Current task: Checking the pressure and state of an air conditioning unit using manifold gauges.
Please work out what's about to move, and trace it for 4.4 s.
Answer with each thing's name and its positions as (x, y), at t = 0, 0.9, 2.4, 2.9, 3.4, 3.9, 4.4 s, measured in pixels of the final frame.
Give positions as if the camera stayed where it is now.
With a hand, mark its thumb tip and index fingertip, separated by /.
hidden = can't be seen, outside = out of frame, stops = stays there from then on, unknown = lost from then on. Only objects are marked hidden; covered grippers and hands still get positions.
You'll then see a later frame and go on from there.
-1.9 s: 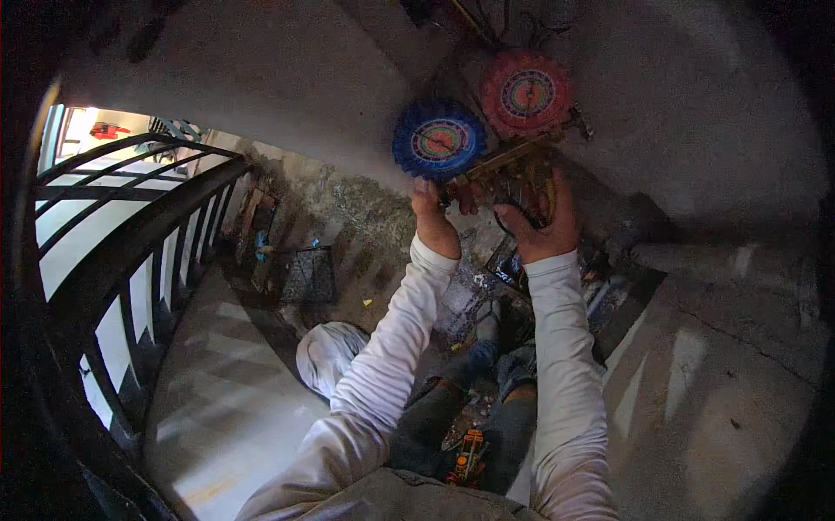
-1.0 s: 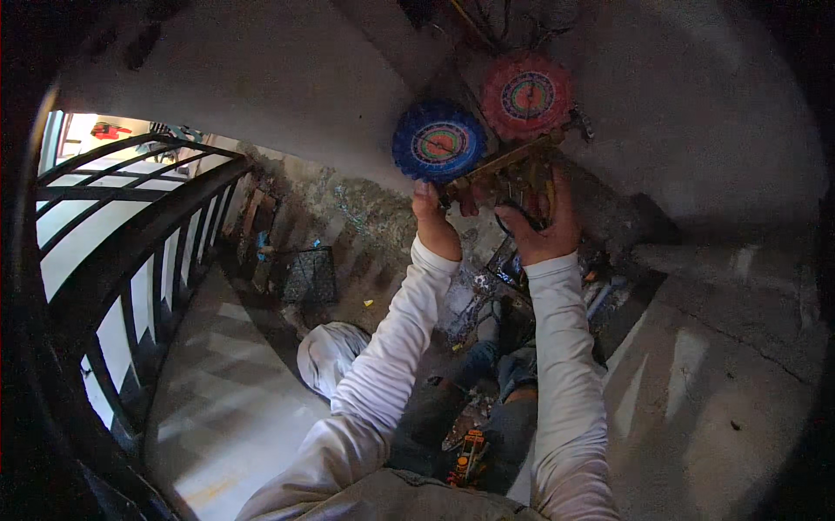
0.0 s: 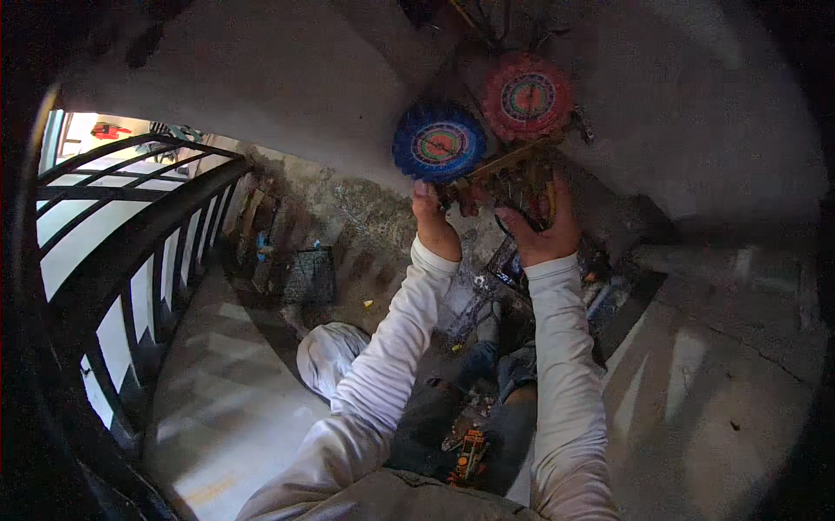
manifold gauge set with blue and red dials: (493, 138) (449, 125) (480, 129) (496, 133) stops
left hand: (419, 183)/(453, 172) (396, 175)/(433, 150) (407, 173)/(445, 161) (420, 185)/(454, 165) (412, 184)/(448, 163) (417, 177)/(453, 172) (414, 178)/(457, 170)
right hand: (506, 209)/(549, 170) (491, 207)/(534, 163) (499, 201)/(543, 154) (504, 204)/(545, 158) stops

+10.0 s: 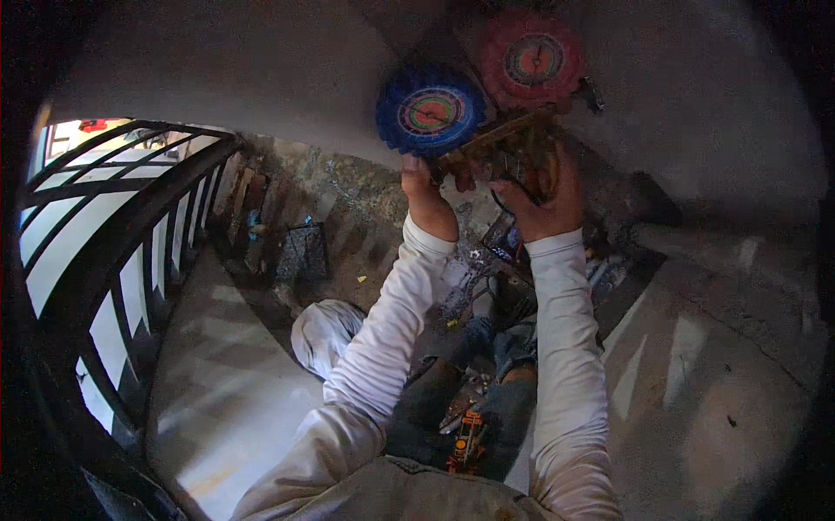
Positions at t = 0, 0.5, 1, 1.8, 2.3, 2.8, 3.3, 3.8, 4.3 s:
manifold gauge set with blue and red dials: (493, 108) (498, 109) (501, 107) (504, 108) (509, 107) (518, 116) (439, 97) stops
left hand: (408, 154)/(436, 135) (408, 154)/(447, 138) (411, 158)/(444, 139) (411, 151)/(457, 147) (416, 150)/(460, 142) (424, 166)/(463, 146) (381, 150)/(422, 126) (383, 148)/(425, 129) (385, 151)/(426, 121)

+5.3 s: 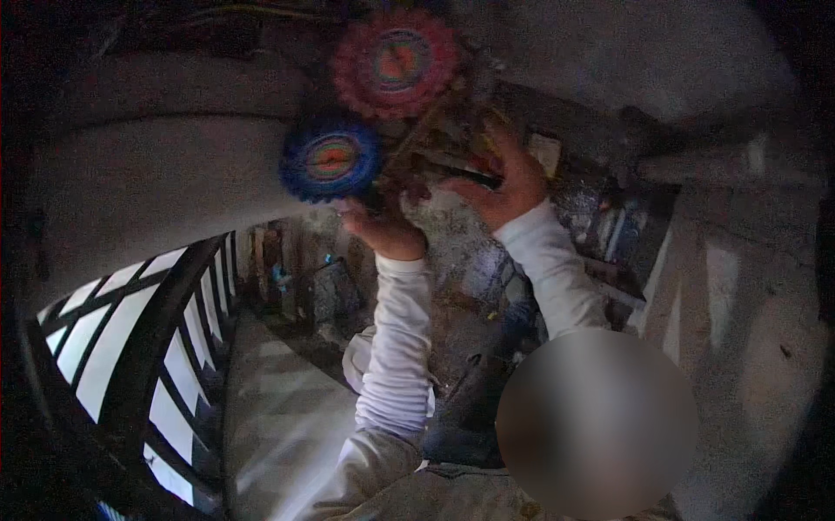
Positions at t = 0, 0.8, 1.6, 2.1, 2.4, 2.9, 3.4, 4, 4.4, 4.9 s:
manifold gauge set with blue and red dials: (385, 128) (404, 123) (423, 112) stops
left hand: (341, 208)/(364, 159) (343, 199)/(387, 170) (355, 195)/(390, 166) (347, 198)/(393, 169) (350, 190)/(396, 167) (350, 196)/(394, 181) (351, 199)/(394, 180) (353, 190)/(396, 173) (353, 191)/(409, 174) (352, 193)/(400, 171)
right hand: (450, 185)/(483, 120) (448, 186)/(486, 118) (461, 177)/(491, 117) (454, 180)/(484, 119) (457, 179)/(487, 120) (459, 179)/(494, 117) stops

